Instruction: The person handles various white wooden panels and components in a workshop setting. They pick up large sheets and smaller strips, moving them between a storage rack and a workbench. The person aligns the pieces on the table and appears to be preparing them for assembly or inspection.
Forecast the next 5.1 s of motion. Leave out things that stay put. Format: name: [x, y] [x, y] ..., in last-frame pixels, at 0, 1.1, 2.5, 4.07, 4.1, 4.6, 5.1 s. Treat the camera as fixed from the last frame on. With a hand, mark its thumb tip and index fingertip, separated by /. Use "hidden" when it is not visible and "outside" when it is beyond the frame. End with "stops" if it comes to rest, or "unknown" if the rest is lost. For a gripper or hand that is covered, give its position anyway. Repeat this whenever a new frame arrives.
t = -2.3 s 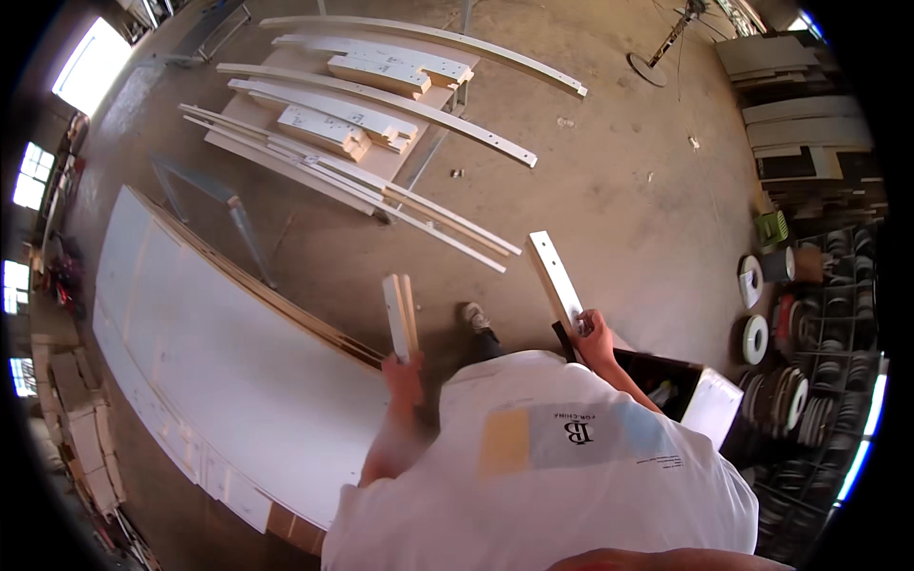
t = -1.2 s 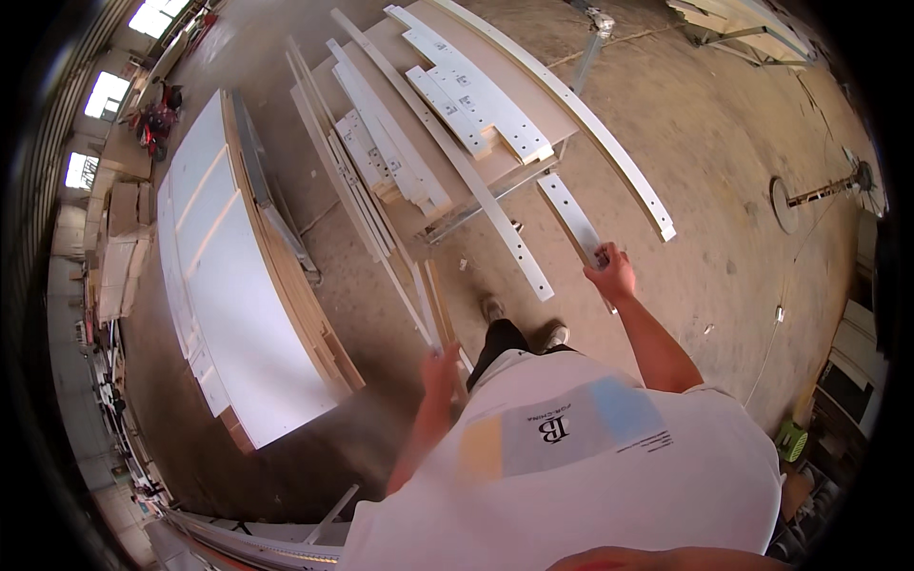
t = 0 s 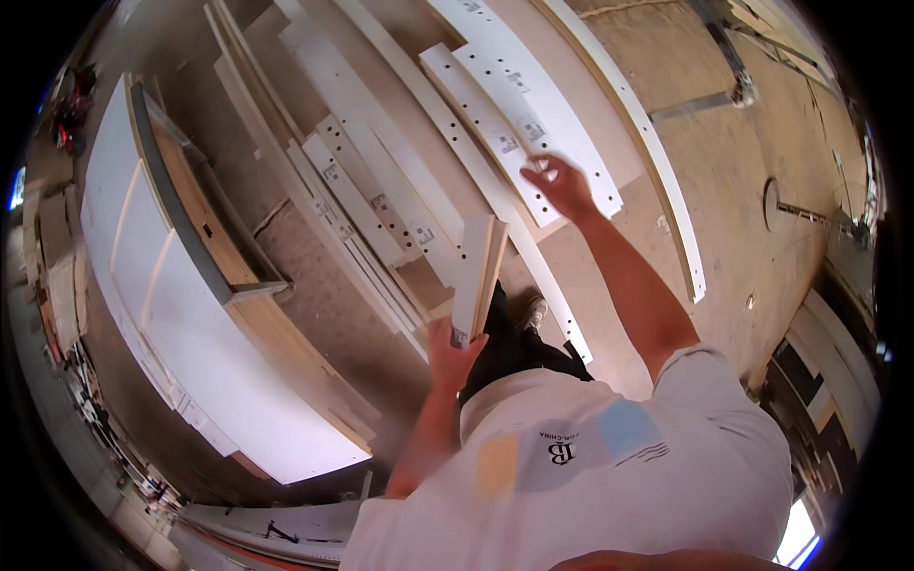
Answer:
bundle of short white strips: [478, 280] [462, 274] [468, 300] [482, 195] [472, 195] [357, 170] [356, 165]
short white labeled strip: hidden [598, 270] [545, 204] [539, 165] stops
left hand: [483, 338]/[459, 321] [473, 330]/[453, 319] [472, 348]/[460, 339] [493, 216]/[476, 205] [489, 223]/[467, 210] [392, 202]/[363, 197] [396, 208]/[368, 192]
right hand: [523, 175]/[531, 169] [602, 284]/[597, 280] [556, 234]/[559, 242] [557, 216]/[557, 213] [557, 217]/[557, 213] [578, 280]/[581, 271] [600, 315]/[602, 307]

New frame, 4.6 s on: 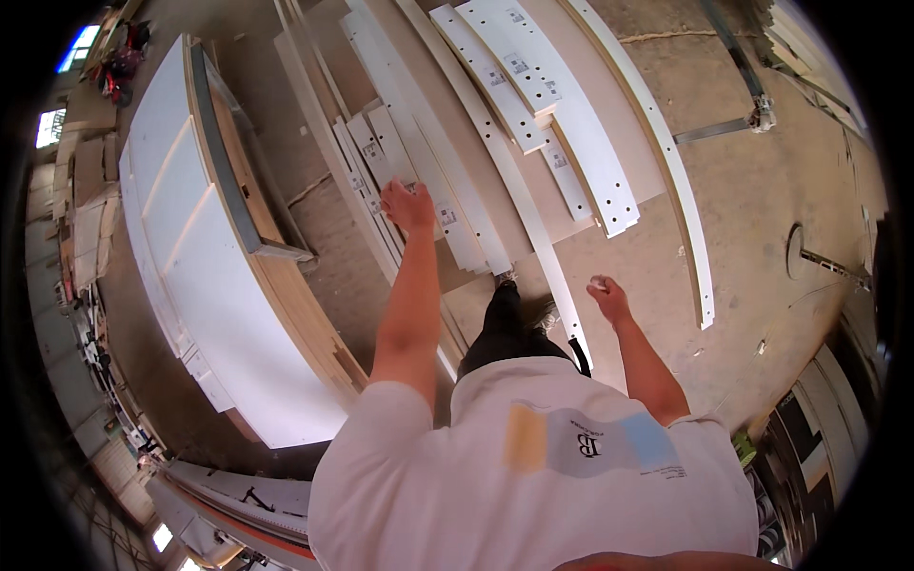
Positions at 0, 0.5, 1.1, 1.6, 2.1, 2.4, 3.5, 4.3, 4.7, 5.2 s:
left hand: [423, 186]/[398, 178] [426, 193]/[403, 175] [427, 200]/[405, 187] [502, 389]/[495, 378] [489, 450]/[489, 446] [471, 466]/[471, 460] [384, 488]/[387, 485] [266, 430]/[269, 430] [196, 361]/[191, 357] [192, 349]/[182, 347]
right hand: [589, 287]/[593, 280] [605, 325]/[609, 318] [608, 335]/[612, 329] [605, 369]/[602, 368] [556, 406]/[559, 400] [529, 415]/[532, 408] [357, 419]/[364, 411] [255, 387]/[258, 371] stops

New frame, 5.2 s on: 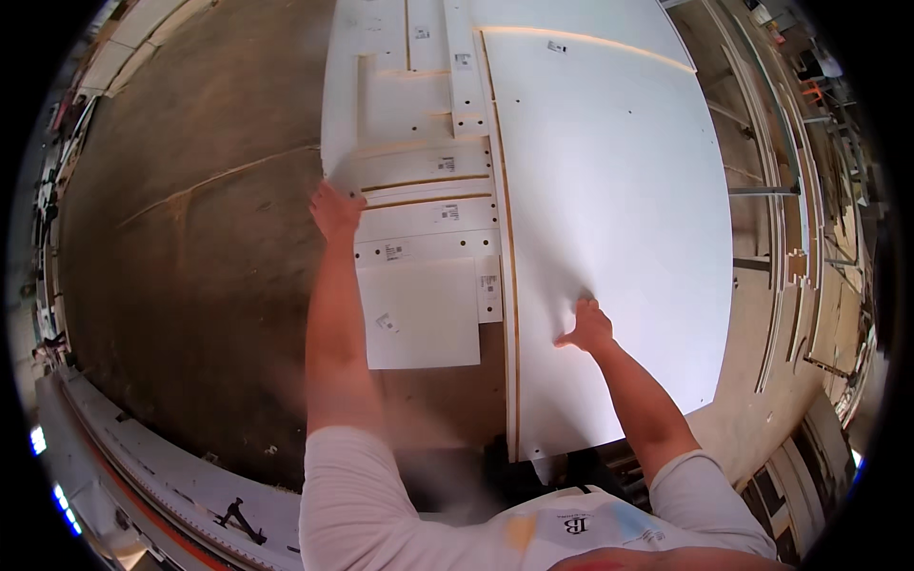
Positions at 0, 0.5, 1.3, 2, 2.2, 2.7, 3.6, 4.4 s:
long white drilled board: [340, 94] [402, 324] [537, 558] outside outside outside outside hidden
left hand: [360, 200]/[327, 182] [454, 438]/[421, 426] [572, 544]/[543, 559] outside outside outside outside outside
right hand: [559, 348]/[581, 310] [558, 336]/[579, 297] [526, 514]/[520, 506] [587, 553]/[587, 545] [591, 551]/[591, 543] [595, 530]/[593, 521] [594, 491]/[590, 479] [407, 507]/[411, 502]

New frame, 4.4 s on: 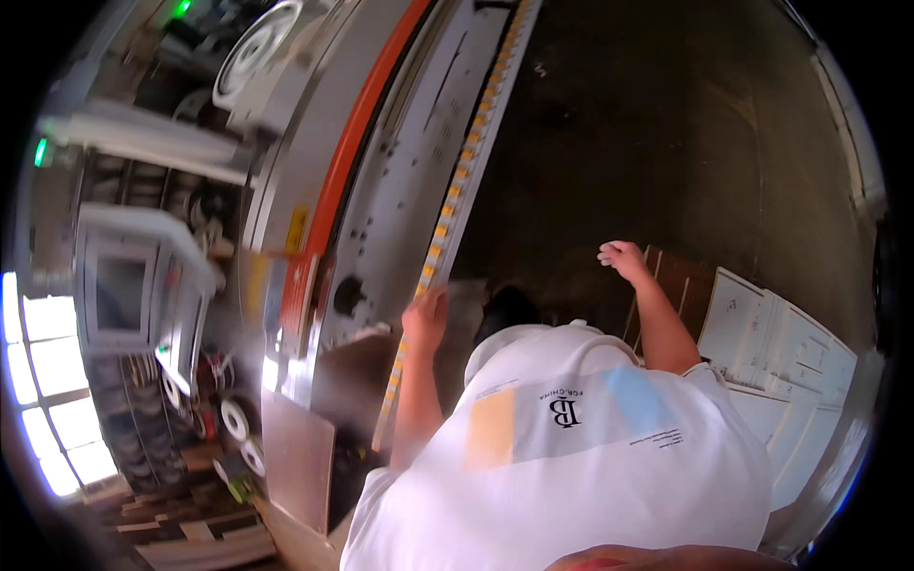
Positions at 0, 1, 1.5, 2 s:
left hand: [444, 294]/[442, 287] outside outside outside
right hand: [605, 247]/[600, 249] [660, 89]/[659, 98] outside outside

